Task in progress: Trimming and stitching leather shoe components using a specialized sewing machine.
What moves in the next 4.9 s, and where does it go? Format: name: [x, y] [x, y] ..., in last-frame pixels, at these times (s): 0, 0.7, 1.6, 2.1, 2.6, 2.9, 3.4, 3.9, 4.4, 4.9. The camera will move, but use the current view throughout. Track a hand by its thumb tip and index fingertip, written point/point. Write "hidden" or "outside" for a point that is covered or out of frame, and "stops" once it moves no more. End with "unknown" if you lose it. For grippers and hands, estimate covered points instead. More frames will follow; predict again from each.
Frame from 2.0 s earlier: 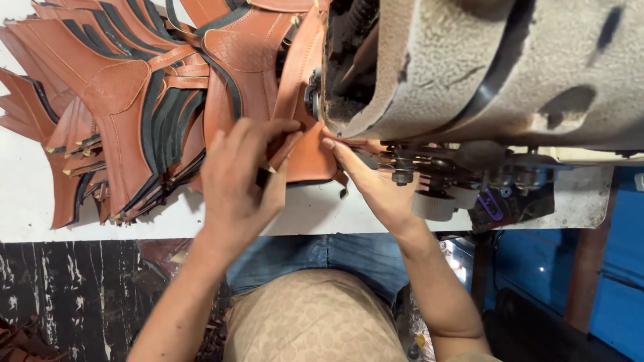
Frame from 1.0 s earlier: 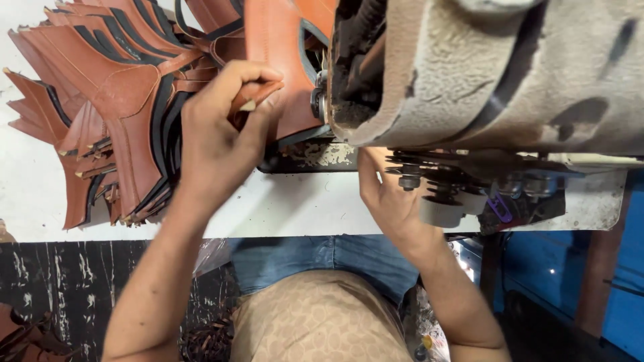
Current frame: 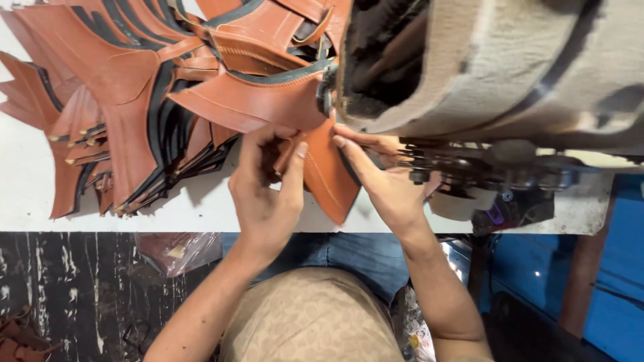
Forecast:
brown leather shoe piece: [302, 123] [313, 78] [328, 53] [328, 53] [328, 53] hidden hidden hidden hidden hidden
brown leather shoe piece: hidden hidden [377, 202] [335, 176] [320, 138] [325, 143] [318, 122] [321, 81] [295, 97] [304, 126]
left hand: [301, 149]/[287, 135] [318, 169]/[288, 117] [347, 193]/[327, 135] [319, 156]/[308, 113] [338, 175]/[316, 182] [314, 179]/[309, 149] [298, 125]/[307, 93] [323, 67]/[323, 50] [290, 110]/[287, 87] [314, 153]/[303, 126]
right hand: [346, 144]/[342, 125] [443, 152]/[422, 144] [406, 185]/[423, 180] [353, 148]/[351, 130] [351, 145]/[347, 123] [356, 148]/[351, 129] [377, 149]/[351, 132] [348, 159]/[345, 140] [402, 143]/[420, 135] [343, 142]/[342, 122]

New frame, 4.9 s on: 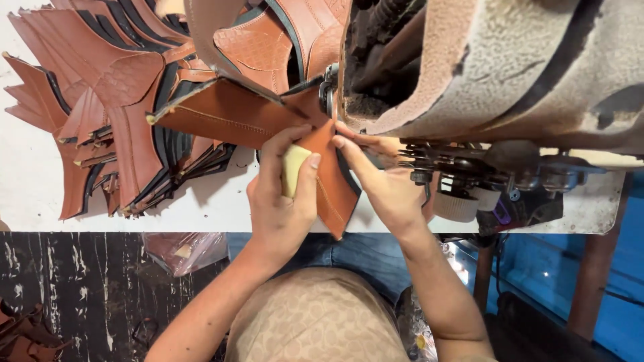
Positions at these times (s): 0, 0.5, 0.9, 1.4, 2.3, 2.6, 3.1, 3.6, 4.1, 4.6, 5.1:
brown leather shoe piece: [302, 131] [312, 119] [316, 89] [305, 12] [305, 12] [305, 12] [305, 12] hidden hidden hidden hidden
brown leather shoe piece: hidden hidden [409, 202] [383, 200] [318, 142] [322, 142] [316, 101] [309, 70] [293, 128] [306, 132] [308, 97]
left hand: [313, 158]/[301, 131] [324, 191]/[282, 143] [308, 149]/[289, 91] [339, 193]/[337, 147] [332, 172]/[313, 168] [303, 175]/[298, 155] [296, 95]/[300, 81] [294, 83]/[296, 70] [288, 158]/[286, 150] [323, 193]/[293, 149] [303, 170]/[281, 123]
right hand: [343, 145]/[341, 125] [362, 158]/[346, 136] [404, 149]/[415, 150] [364, 203]/[398, 173] [346, 146]/[340, 124] [351, 146]/[345, 126] [346, 144]/[343, 130] [396, 156]/[393, 143] [358, 142]/[364, 132] [345, 148]/[341, 129] [346, 148]/[341, 129]

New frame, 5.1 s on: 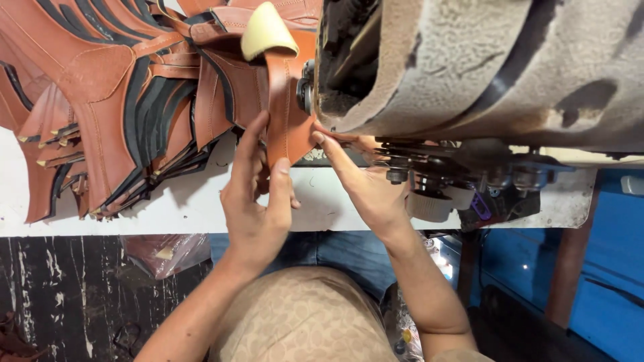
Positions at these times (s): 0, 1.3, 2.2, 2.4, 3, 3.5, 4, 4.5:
stack of brown leather shoe pieces: [123, 99] [123, 99] [123, 99] [157, 117] [208, 136] [244, 155] [434, 251] [423, 206]
brown leather shoe piece: [287, 90] [324, 57] stops
brown leather shoe piece: hidden [376, 149] [391, 167] [391, 167] [391, 167] [391, 167] [391, 167] hidden
left hand: [284, 165]/[260, 117] outside [171, 136]/[84, 97] [184, 141]/[76, 108] [232, 184]/[125, 126] [254, 193]/[189, 132] [366, 315]/[348, 212] [433, 184]/[387, 142]
right hand: [327, 143]/[321, 124] [368, 143]/[384, 116] [287, 198]/[285, 180] [217, 126]/[245, 76] [243, 156]/[276, 103] [306, 184]/[313, 149] [392, 279]/[411, 250] [443, 167]/[481, 157]

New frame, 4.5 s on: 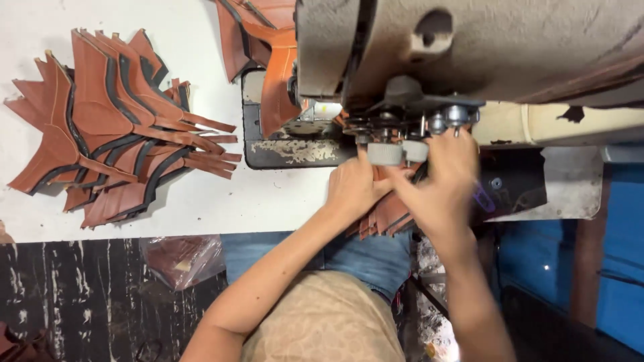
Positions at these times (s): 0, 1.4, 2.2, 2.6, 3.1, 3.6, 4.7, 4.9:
stack of brown leather shoe pieces: [392, 196] [348, 193] stops
brown leather shoe piece: hidden [290, 129] [281, 116] [284, 88] [272, 61] [266, 114] [270, 97] [268, 85]
left hand: [404, 177]/[361, 142] [298, 141]/[285, 140] [262, 126]/[265, 96] [266, 86]/[281, 53] [259, 61]/[266, 39] [278, 138]/[274, 126] [276, 157]/[250, 112] [266, 141]/[244, 88]
right hand: [401, 154]/[433, 142] [316, 130]/[312, 114] [322, 135]/[314, 118] [322, 133]/[313, 123] [350, 141]/[348, 124] [343, 136]/[341, 121] [336, 138]/[343, 133] [375, 152]/[396, 139]

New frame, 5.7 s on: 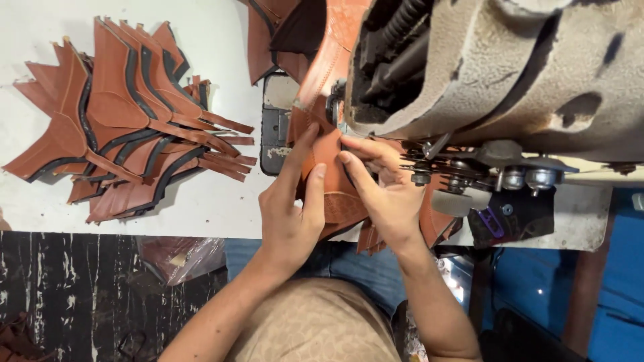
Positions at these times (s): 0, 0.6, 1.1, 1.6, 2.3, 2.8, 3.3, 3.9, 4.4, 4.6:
brown leather shoe piece: [332, 176] [324, 145] [321, 128] [328, 86] [312, 136] [320, 123] [320, 99] [328, 63] stops
brown leather shoe piece: hidden hidden hidden hidden hidden hidden hidden [348, 182] [337, 169] [331, 164]
left hand: [319, 167]/[310, 128] [326, 179]/[309, 181] [295, 134]/[306, 110] [327, 83]/[327, 65] [324, 166]/[317, 136] [321, 162]/[302, 112] [312, 173]/[290, 124] [331, 190]/[305, 149] [320, 157]/[316, 119] [330, 156]/[318, 145]
right hand: [350, 157]/[353, 134] [350, 150]/[346, 132] [351, 148]/[344, 130] [351, 160]/[344, 142] [366, 152]/[365, 138] [348, 155]/[346, 137] [380, 167]/[387, 157] [359, 190]/[396, 167] [350, 152]/[344, 134] [347, 150]/[342, 132]

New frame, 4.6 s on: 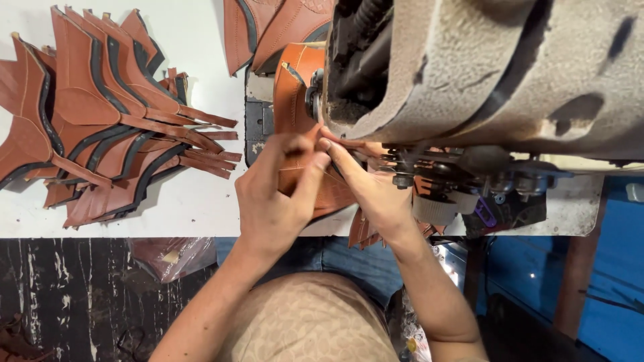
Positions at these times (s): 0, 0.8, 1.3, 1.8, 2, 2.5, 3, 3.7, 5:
brown leather shoe piece: [317, 166] [312, 133] [308, 99] [289, 111] [296, 126] [302, 124] [304, 106] [306, 84] [306, 84]
brown leather shoe piece: hidden hidden hidden hidden hidden hidden hidden [361, 202] [313, 150]
left hand: [315, 158]/[303, 146] [290, 139]/[295, 115] [306, 84]/[305, 71] [278, 134]/[287, 119] [298, 158]/[298, 137] [308, 151]/[295, 117] [310, 188]/[277, 142] [310, 181]/[295, 135] [297, 184]/[297, 160]
right hand: [334, 149]/[329, 130] [352, 159]/[342, 140] [336, 161]/[331, 145] [382, 151]/[379, 135] [376, 160]/[374, 145] [340, 155]/[336, 137] [347, 163]/[338, 143] [376, 191]/[398, 170] [340, 153]/[335, 132]

